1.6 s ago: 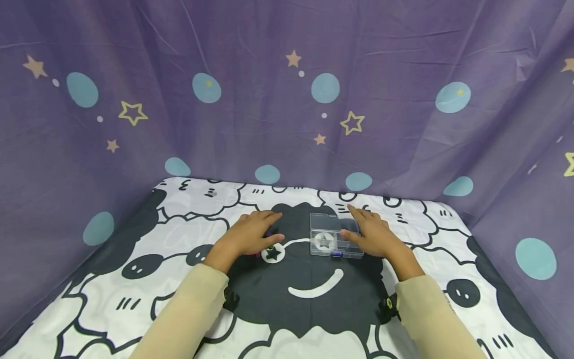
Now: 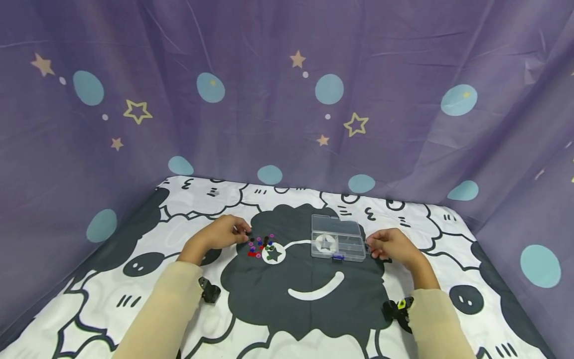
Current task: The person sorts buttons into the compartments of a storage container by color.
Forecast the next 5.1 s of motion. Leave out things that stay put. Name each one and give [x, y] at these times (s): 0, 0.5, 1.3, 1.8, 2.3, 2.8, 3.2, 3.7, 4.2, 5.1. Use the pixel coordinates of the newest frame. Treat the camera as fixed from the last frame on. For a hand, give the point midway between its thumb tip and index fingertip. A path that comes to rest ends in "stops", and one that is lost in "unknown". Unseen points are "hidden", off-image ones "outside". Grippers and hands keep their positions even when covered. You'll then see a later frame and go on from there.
pink button: [250, 244] [250, 244] [250, 244] [251, 244] [251, 243] [252, 239] [260, 235] [275, 234] [291, 233] [312, 238]
left hand: [242, 236] [243, 235] [242, 244] [242, 245] [241, 245] [243, 240] [252, 236] [268, 232] [285, 234] [304, 237]

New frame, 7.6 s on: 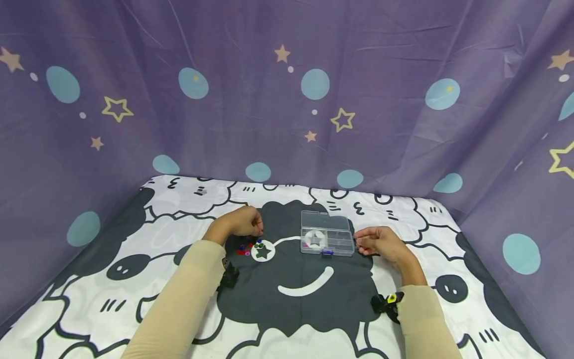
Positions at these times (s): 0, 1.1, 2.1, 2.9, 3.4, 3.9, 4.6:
pink button: [261, 235] [261, 234] [279, 229] [300, 238] [305, 242] stops
left hand: [253, 233] [254, 233] [272, 228] [294, 234] [299, 238] [297, 237] [284, 233]

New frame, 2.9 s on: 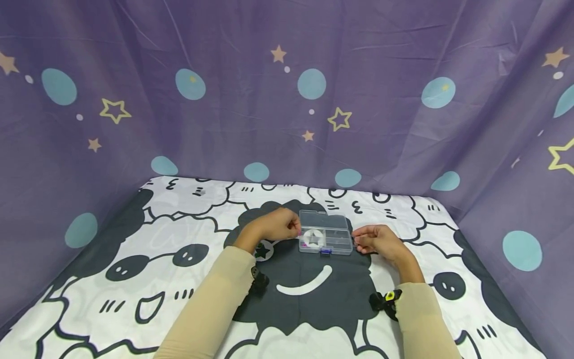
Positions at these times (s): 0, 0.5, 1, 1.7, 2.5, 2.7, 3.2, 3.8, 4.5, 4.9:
left hand: [292, 234] [297, 238] [295, 236] [283, 233] [256, 232] [251, 231] [240, 232] [238, 235] stops

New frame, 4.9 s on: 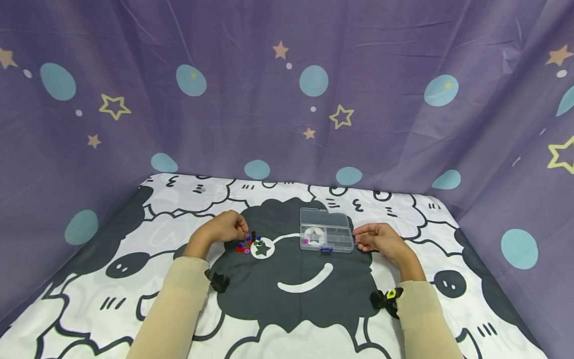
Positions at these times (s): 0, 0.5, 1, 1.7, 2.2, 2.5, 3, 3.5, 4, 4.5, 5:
pink button: [248, 235] [248, 236] [249, 235] [259, 235] [272, 233] [279, 232] [289, 232] [300, 234] [304, 239] stops
left hand: [239, 236] [239, 237] [239, 236] [251, 233] [264, 233] [271, 232] [283, 231] [292, 233] [296, 238] [290, 236] [277, 233]

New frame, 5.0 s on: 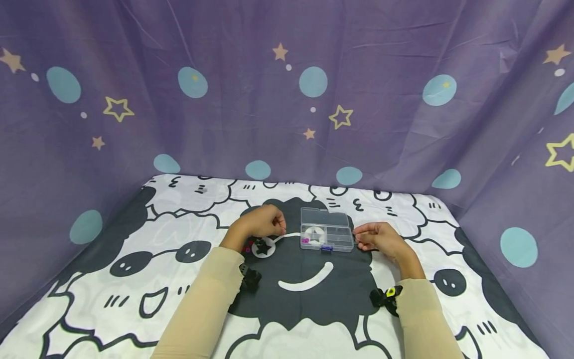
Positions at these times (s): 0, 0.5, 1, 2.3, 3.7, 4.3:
pink button: hidden hidden [242, 244] [242, 243] [251, 237] [264, 233]
left hand: [277, 232] [256, 235] [237, 239] [232, 244] [243, 237] [256, 234]

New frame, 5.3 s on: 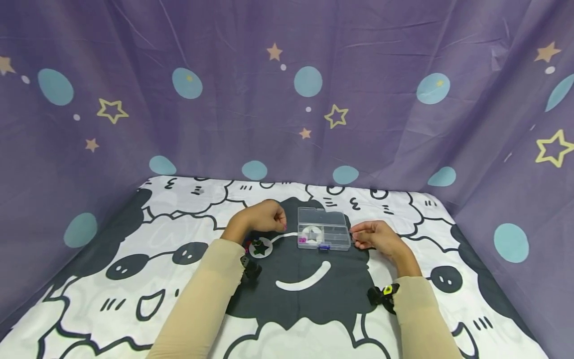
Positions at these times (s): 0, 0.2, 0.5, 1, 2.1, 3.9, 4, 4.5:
pink button: [284, 229] [292, 228] [298, 229] [306, 236] [308, 240] stops
left hand: [277, 230] [283, 230] [289, 230] [298, 233] [261, 230] [234, 249] stops

